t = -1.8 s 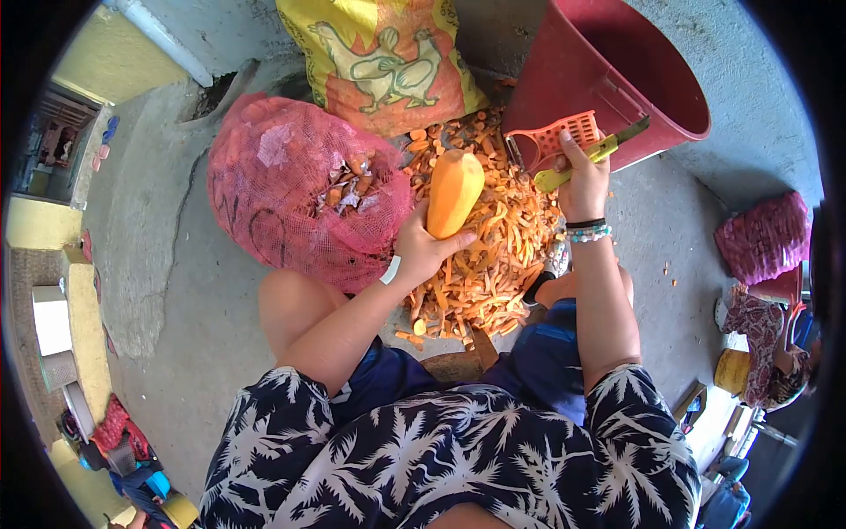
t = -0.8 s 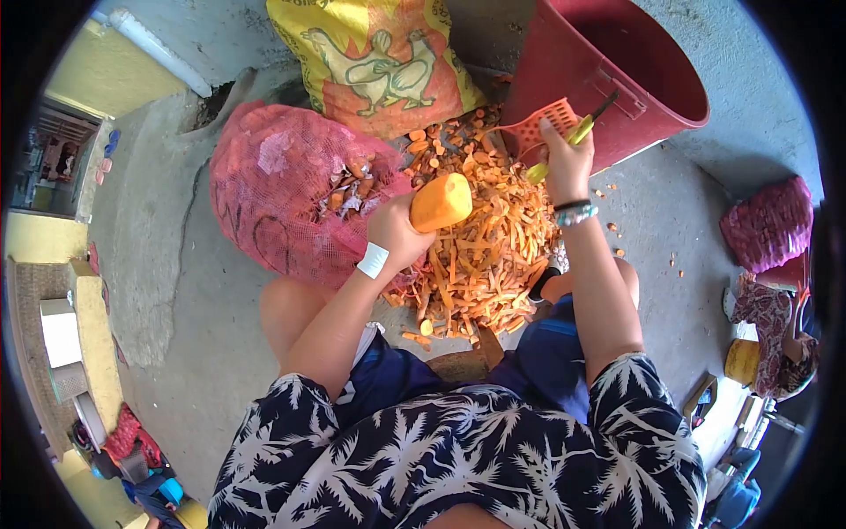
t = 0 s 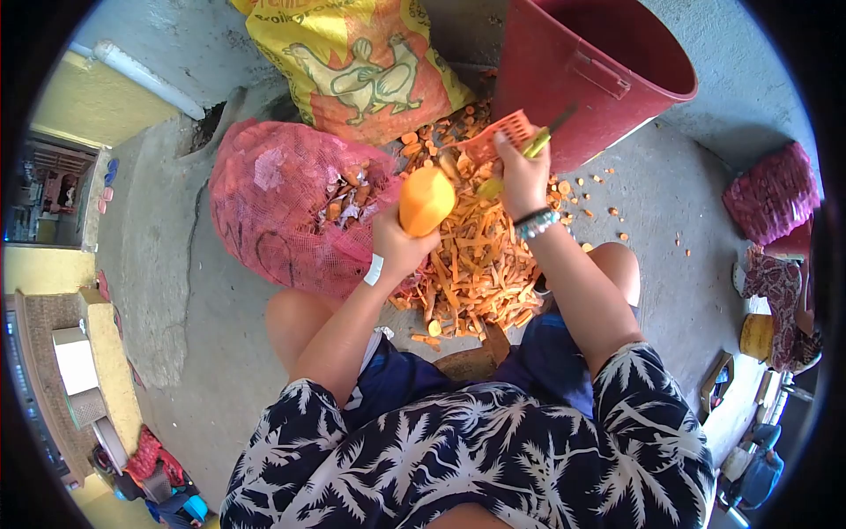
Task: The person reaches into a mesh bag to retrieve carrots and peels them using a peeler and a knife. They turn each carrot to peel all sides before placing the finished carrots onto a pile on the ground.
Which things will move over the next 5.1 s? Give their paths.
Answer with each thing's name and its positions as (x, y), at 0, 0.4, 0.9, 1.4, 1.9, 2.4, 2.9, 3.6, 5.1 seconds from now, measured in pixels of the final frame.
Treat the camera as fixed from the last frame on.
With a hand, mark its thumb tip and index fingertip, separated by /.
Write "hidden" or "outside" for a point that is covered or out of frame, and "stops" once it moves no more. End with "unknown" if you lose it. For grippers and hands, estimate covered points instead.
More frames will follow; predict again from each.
large thick carrot: (424, 204) (421, 199) (413, 204) (429, 211) (435, 207) (427, 196) (432, 186) (422, 180) hidden
orange plastic peeler: (492, 143) (474, 151) (520, 122) (502, 129) (520, 104) (447, 158) (497, 106) (484, 115) (515, 94)
knife with yellow-green handle: (534, 145) (529, 149) (560, 121) (544, 126) (557, 105) (479, 150) (530, 103) (514, 113) (550, 88)
left hand: (437, 227)/(428, 212) (436, 226)/(429, 210) (432, 221)/(424, 199) (445, 235)/(429, 195) (440, 241)/(429, 203) (438, 234)/(421, 201) (432, 231)/(418, 202) (431, 214)/(402, 165) (401, 281)/(384, 274)
right hand: (504, 134)/(516, 130) (496, 132)/(510, 124) (528, 112)/(536, 106) (509, 121)/(519, 111) (513, 104)/(531, 96) (454, 152)/(468, 130) (500, 104)/(519, 92) (486, 114)/(500, 101) (521, 89)/(526, 81)

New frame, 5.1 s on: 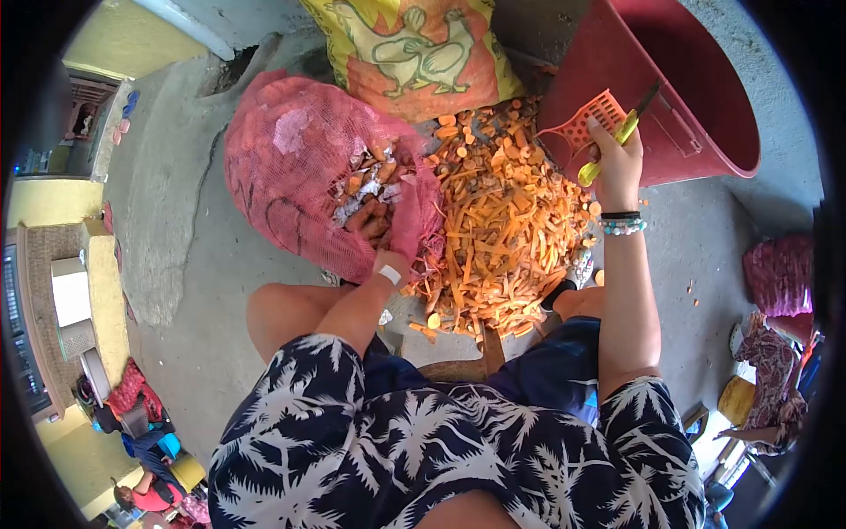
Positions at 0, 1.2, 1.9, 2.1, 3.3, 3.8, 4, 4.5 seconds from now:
long carrot: hidden hidden (384, 220) (422, 302) (460, 310) (446, 304) (443, 300) (431, 312)
orange plastic peeler: (584, 124) (589, 153) (532, 219) (555, 272) (547, 312) (538, 313) (533, 311) (529, 318)
knife with yellow-green handle: (624, 131) (621, 151) (568, 199) (597, 260) (573, 320) (571, 320) (569, 316) (556, 313)
left hand: (411, 275)/(394, 263) (391, 178)/(391, 171) (367, 227)/(361, 220) (394, 311)/(420, 305) (483, 339)/(471, 311) (445, 302)/(448, 287) (436, 296)/(445, 284) (410, 300)/(438, 297)
right hand: (593, 122)/(599, 113) (594, 147)/(598, 143) (543, 212)/(555, 185) (565, 269)/(577, 249) (547, 313)/(553, 309) (547, 312)/(552, 310) (541, 311)/(548, 305) (529, 316)/(541, 311)

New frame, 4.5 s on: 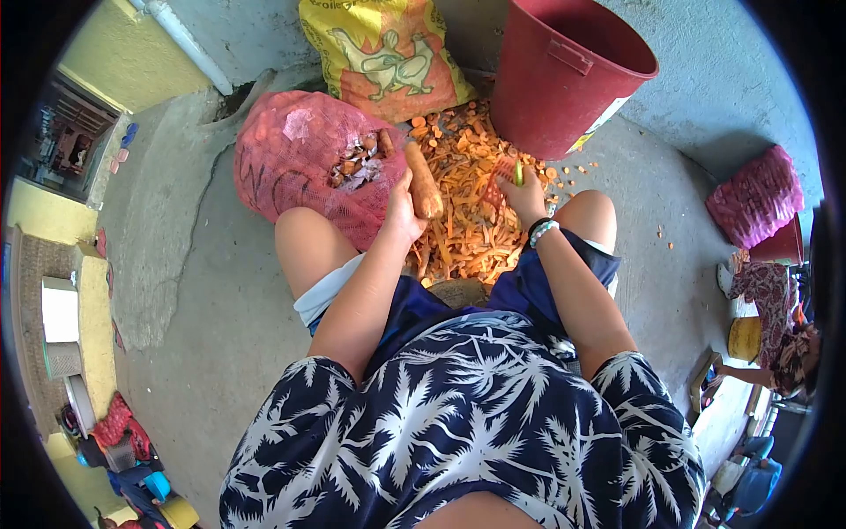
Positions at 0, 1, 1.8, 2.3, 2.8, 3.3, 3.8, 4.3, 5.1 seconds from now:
long carrot: (423, 183) (449, 199) (436, 186) (437, 183) (441, 179) (441, 171) (419, 161) (448, 187) (449, 185)
orange plastic peeler: (500, 183) (484, 224) (484, 240) (480, 246) (477, 232) (482, 223) (479, 225) (471, 215) (491, 209)
knife with yellow-green handle: (518, 172) (492, 207) (479, 202) (472, 204) (469, 197) (461, 182) (477, 190) (483, 180) (486, 183)
left hand: (407, 168)/(427, 172) (434, 195)/(447, 190) (452, 200)/(434, 188) (457, 194)/(427, 191) (455, 191)/(420, 188) (458, 183)/(445, 194) (442, 169)/(424, 153) (443, 191)/(438, 189) (446, 208)/(440, 192)
right hand: (499, 178)/(507, 176) (475, 207)/(471, 202) (473, 218)/(473, 204) (468, 223)/(465, 208) (470, 215)/(469, 205) (471, 200)/(469, 197) (475, 202)/(482, 203) (469, 196)/(471, 193) (485, 193)/(485, 186)

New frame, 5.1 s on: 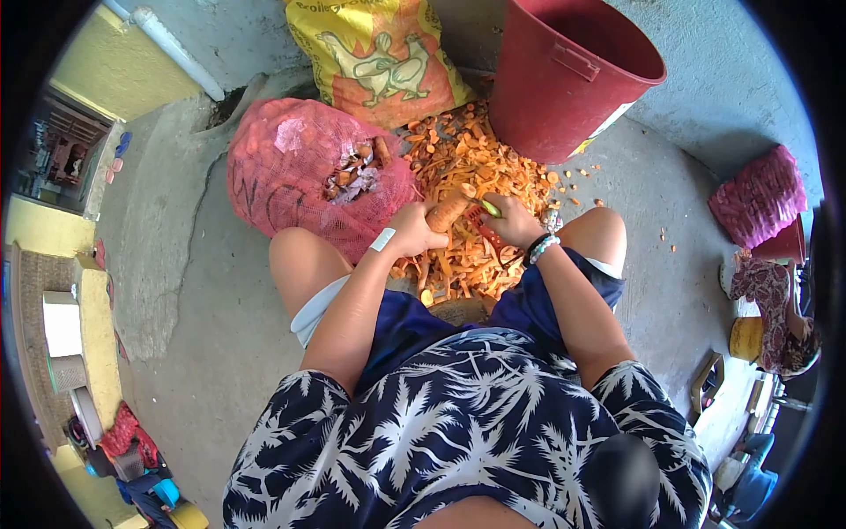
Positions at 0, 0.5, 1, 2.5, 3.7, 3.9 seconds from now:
long carrot: (448, 210) (398, 180) (413, 177) (424, 172) stops
orange plastic peeler: (492, 234) (493, 190) (453, 155) (449, 148) (467, 136) (457, 147)
knife with yellow-green handle: (486, 206) (504, 173) (486, 152) (477, 140) (496, 134) (484, 143)
left hand: (445, 237)/(439, 217) (383, 162)/(409, 168) (395, 163)/(417, 163) (409, 160)/(428, 161) stops
right hand: (485, 218)/(486, 209) (495, 183)/(503, 181) (454, 155)/(466, 145) (454, 145)/(473, 119) (469, 137)/(486, 116) (458, 149)/(477, 125)

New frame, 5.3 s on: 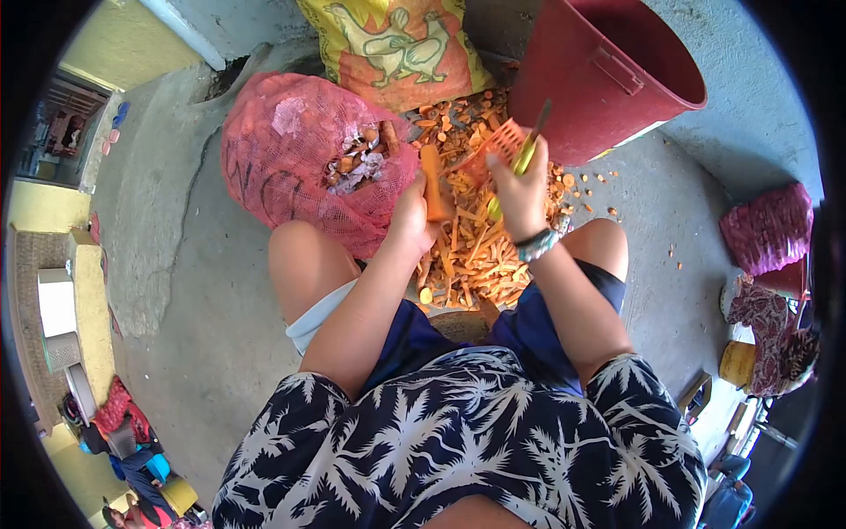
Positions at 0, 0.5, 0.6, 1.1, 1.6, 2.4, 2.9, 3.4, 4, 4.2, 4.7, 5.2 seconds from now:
long carrot: (435, 183) (461, 209) (450, 196) (431, 179) (436, 190) (433, 185) (444, 194) (443, 190) (455, 212) (451, 206) (443, 177) (460, 195)
orange plastic peeler: (489, 153) (524, 120) (522, 125) (490, 168) (494, 145) (491, 159) (488, 152) (485, 169) (513, 144) (555, 130) (551, 137) (546, 145)
knife with yellow-green handle: (524, 156) (549, 125) (551, 130) (520, 171) (529, 149) (525, 163) (520, 156) (515, 172) (547, 150) (584, 137) (510, 181) (571, 154)
left hand: (423, 173)/(443, 176) (446, 184)/(470, 196) (441, 179)/(462, 189) (419, 174)/(440, 174) (420, 174)/(441, 177) (416, 171)/(438, 173) (425, 180)/(447, 180) (417, 169)/(453, 175) (444, 184)/(473, 198) (448, 185)/(475, 192) (438, 173)/(420, 164) (464, 227)/(458, 197)
right hand: (494, 153)/(520, 130) (519, 122)/(543, 107) (521, 124)/(546, 113) (492, 169)/(517, 144) (500, 146)/(527, 124) (497, 161)/(522, 135) (490, 155)/(514, 131) (489, 169)/(512, 138) (522, 137)/(549, 118) (556, 126)/(579, 121) (491, 193)/(501, 175) (543, 147)/(561, 138)

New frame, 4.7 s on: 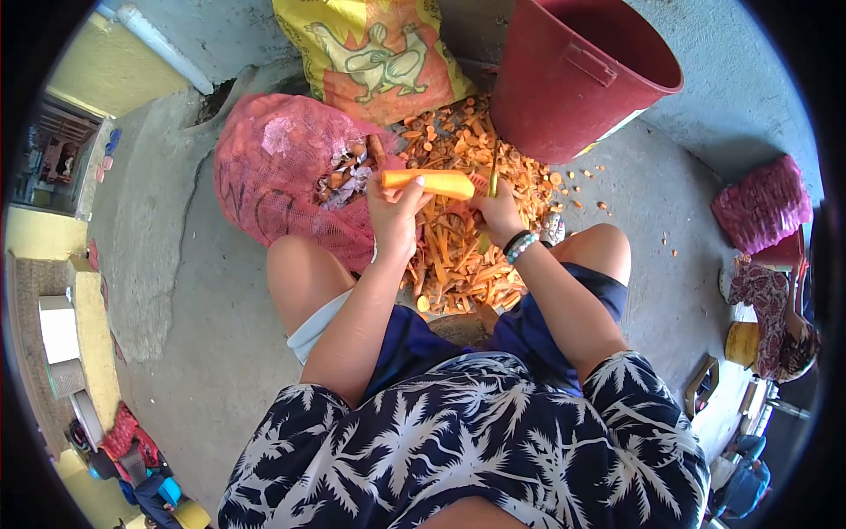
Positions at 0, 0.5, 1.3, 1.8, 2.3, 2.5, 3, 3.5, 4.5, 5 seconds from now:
long carrot: (428, 184) (447, 201) (451, 202) (458, 216) (448, 204) (448, 205) (467, 131) (570, 23) hidden hidden
small tapered carrot: (377, 151) (377, 151) (377, 151) (377, 151) (377, 151) (377, 151) (377, 151) (377, 151) (378, 146) (399, 151)
orange plastic peeler: (527, 135) (523, 144) (506, 147) (485, 158) (519, 143) (489, 151) (580, 109) (536, 107) (525, 118) (464, 178)
knife with yellow-green handle: (493, 183) (547, 150) (544, 145) (520, 150) (549, 147) (520, 154) (594, 134) (558, 127) (544, 124) (472, 161)
left hand: (419, 179)/(402, 173) (450, 230)/(443, 202) (463, 219)/(458, 201) (452, 235)/(451, 212) (457, 230)/(453, 204) (456, 229)/(452, 206) (483, 154)/(468, 124) (413, 192)/(386, 181) (377, 143)/(380, 147) (394, 164)/(395, 156)
right hand: (475, 196)/(484, 178) (520, 146)/(537, 135) (518, 140)/(529, 122) (498, 151)/(511, 127) (516, 143)/(532, 130) (498, 152)/(517, 136) (589, 111)/(599, 113) (544, 107)/(553, 106) (527, 113)/(533, 110) (471, 181)/(464, 151)

